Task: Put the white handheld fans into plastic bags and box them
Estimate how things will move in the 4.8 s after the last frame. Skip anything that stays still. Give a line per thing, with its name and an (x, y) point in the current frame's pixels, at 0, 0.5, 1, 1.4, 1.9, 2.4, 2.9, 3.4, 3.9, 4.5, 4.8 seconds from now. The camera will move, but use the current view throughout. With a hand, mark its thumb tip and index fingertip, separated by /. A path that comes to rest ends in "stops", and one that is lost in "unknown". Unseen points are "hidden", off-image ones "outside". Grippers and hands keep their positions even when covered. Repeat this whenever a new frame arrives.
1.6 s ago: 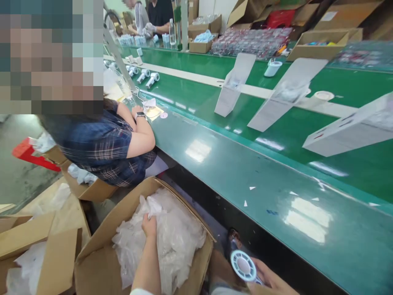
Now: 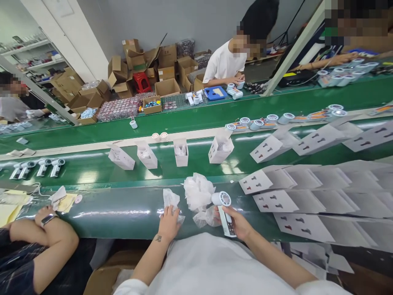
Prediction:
white handheld fan: (225, 213) (215, 215) (211, 203) (203, 211) (206, 237) (207, 232) (213, 231) (219, 229) (214, 226) (203, 219) (197, 213)
translucent plastic bag: (171, 202) (173, 206) (187, 211) (186, 222) (169, 207) (179, 211) (173, 208) (186, 206) (191, 209) (205, 217) (202, 209)
left hand: (178, 224)/(179, 211) (165, 210)/(164, 207) (177, 229)/(178, 226) (163, 201)/(170, 200) (184, 212)/(183, 214) (177, 217)/(178, 209) (189, 228)/(196, 223) (204, 232)/(208, 230) (208, 225)/(210, 223) (209, 241)/(192, 194) (195, 216)/(193, 208)
right hand: (221, 208)/(220, 205) (218, 211)/(205, 208) (214, 203)/(203, 198) (210, 224)/(199, 207) (214, 240)/(191, 218) (207, 232)/(196, 219) (205, 220)/(202, 215) (208, 212)/(206, 218) (207, 212)/(208, 215) (216, 214)/(212, 216) (249, 191)/(238, 182)

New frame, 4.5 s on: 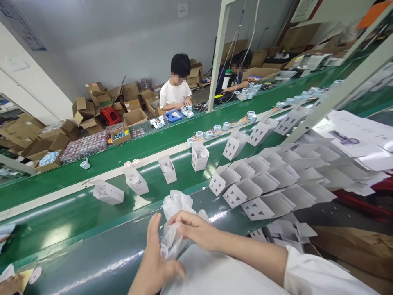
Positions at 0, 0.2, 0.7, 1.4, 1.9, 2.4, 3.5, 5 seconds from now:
white handheld fan: (170, 239) (169, 235) (98, 251) (119, 256) (140, 245) (154, 230) hidden hidden
translucent plastic bag: (171, 236) (172, 229) (104, 247) (125, 249) (141, 244) (153, 229) hidden hidden
small white product box: (222, 181) (222, 181) (199, 180) (176, 207) (159, 228) (150, 230) (87, 201) (95, 203)
bunch of translucent plastic bags: (179, 203) (179, 203) (179, 203) (179, 203) (179, 203) (179, 203) (168, 219) (177, 230)
left hand: (181, 261)/(160, 217) (166, 239)/(165, 232) (87, 255)/(87, 255) (110, 261)/(109, 260) (131, 257)/(131, 255) (156, 244)/(152, 231) (94, 203)/(93, 201) (156, 226)/(155, 227)
right hand: (175, 229)/(176, 233) (201, 198)/(193, 192) (190, 176)/(193, 180) (154, 220)/(150, 224) (152, 221)/(150, 227) (154, 223)/(154, 227) (195, 238)/(175, 224) (197, 255)/(179, 234)

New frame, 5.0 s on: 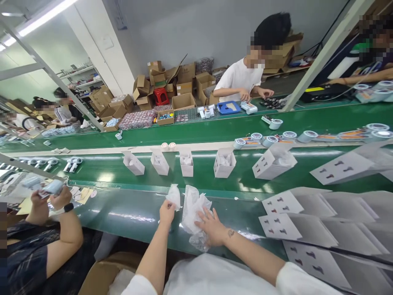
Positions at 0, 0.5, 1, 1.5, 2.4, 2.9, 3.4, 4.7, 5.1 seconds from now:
translucent plastic bag: (174, 197) (181, 217) (207, 215) (191, 223) (182, 232) (162, 252) (158, 230) (162, 202) (162, 202)
left hand: (176, 204)/(174, 204) (171, 227)/(171, 219) (176, 237)/(177, 225) (186, 242)/(187, 225) (171, 237)/(171, 221) (168, 216)/(168, 215) (160, 222)/(160, 222) (175, 225)/(170, 213) (169, 232)/(167, 220)
right hand: (206, 248)/(194, 222) (201, 204)/(202, 199) (217, 198)/(217, 196) (199, 195)/(197, 189) (195, 203)/(196, 198) (179, 221)/(180, 205) (203, 197)/(207, 192) (183, 223)/(183, 215) (185, 205)/(186, 203)

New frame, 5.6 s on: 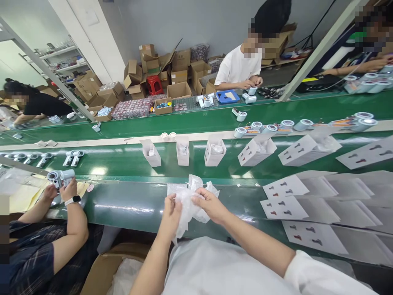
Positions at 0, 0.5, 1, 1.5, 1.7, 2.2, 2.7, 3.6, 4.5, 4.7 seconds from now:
bunch of translucent plastic bags: (201, 193) (201, 193) (201, 193) (201, 193) (201, 193) (201, 193) (200, 195) (199, 196) (186, 208) (196, 213)
translucent plastic bag: (185, 209) (186, 218) (179, 208) (179, 206) (172, 191) (172, 191) (172, 191) hidden hidden hidden
translucent plastic bag: hidden hidden hidden (227, 206) (196, 200) (187, 209) (189, 204) (186, 208) hidden hidden
left hand: (182, 204)/(178, 197) (182, 204)/(183, 204) (174, 202)/(172, 205) (176, 206)/(166, 198) (179, 200)/(177, 198) (181, 202)/(181, 200) (181, 207)/(181, 204) (178, 199)/(172, 196) (178, 198)/(178, 197) (176, 199)/(174, 193)
right hand: (192, 197)/(196, 199) (190, 195)/(189, 190) (200, 184)/(200, 183) (224, 195)/(224, 195) (209, 192)/(206, 188) (190, 193)/(187, 190) (196, 187)/(194, 183) (199, 184)/(200, 181) (194, 186)/(188, 186) (181, 216)/(175, 199)

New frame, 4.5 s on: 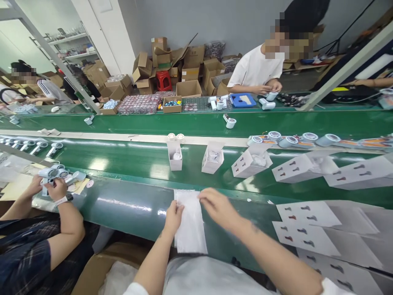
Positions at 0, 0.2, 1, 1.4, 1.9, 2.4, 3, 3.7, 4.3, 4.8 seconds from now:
bunch of translucent plastic bags: (190, 220) (199, 225) (199, 225) (199, 225) (199, 225) (199, 225) (199, 225) hidden hidden hidden
translucent plastic bag: hidden hidden hidden hidden hidden hidden hidden (223, 188) (223, 185) (217, 223)
handful of translucent plastic bags: hidden hidden outside outside outside outside (152, 276) (219, 227) (214, 228) (243, 215)
crumpled translucent plastic bag: hidden hidden hidden hidden hidden hidden hidden (251, 218) (263, 223) (251, 200)
left hand: (182, 207)/(181, 206) (179, 207)/(178, 200) outside unknown
right hand: (204, 200)/(196, 199) (184, 228)/(178, 208) (190, 236)/(188, 221) unknown

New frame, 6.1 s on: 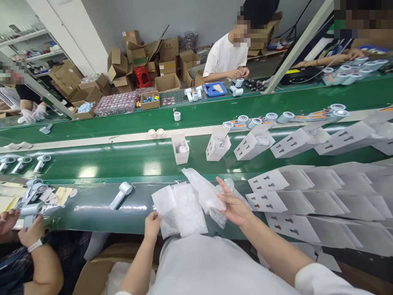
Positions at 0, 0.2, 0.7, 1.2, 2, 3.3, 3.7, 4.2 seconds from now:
translucent plastic bag: (165, 205) (169, 199) (175, 197) hidden hidden hidden hidden hidden
handful of translucent plastic bags: (204, 193) (214, 184) (194, 217) (190, 208) (190, 209) (184, 198) stops
crumpled translucent plastic bag: (222, 209) (222, 209) (222, 209) (222, 209) (222, 209) hidden (229, 191) (227, 189)
white handheld fan: (122, 194) (122, 194) (122, 194) (122, 194) (122, 194) (217, 192) (262, 214) (262, 231)
left hand: (164, 213)/(161, 214) (166, 209)/(166, 209) (174, 206)/(171, 202) (201, 224)/(200, 207) (184, 194)/(183, 188) (217, 211)/(211, 201) (227, 220)/(230, 216) (221, 205)/(222, 206)
right hand: (218, 194)/(215, 179) (238, 197)/(220, 181) (198, 193)/(207, 205) (210, 205)/(207, 194) (197, 211)/(192, 202) (226, 199)/(221, 191) (264, 206)/(255, 207) (265, 230)/(255, 224)

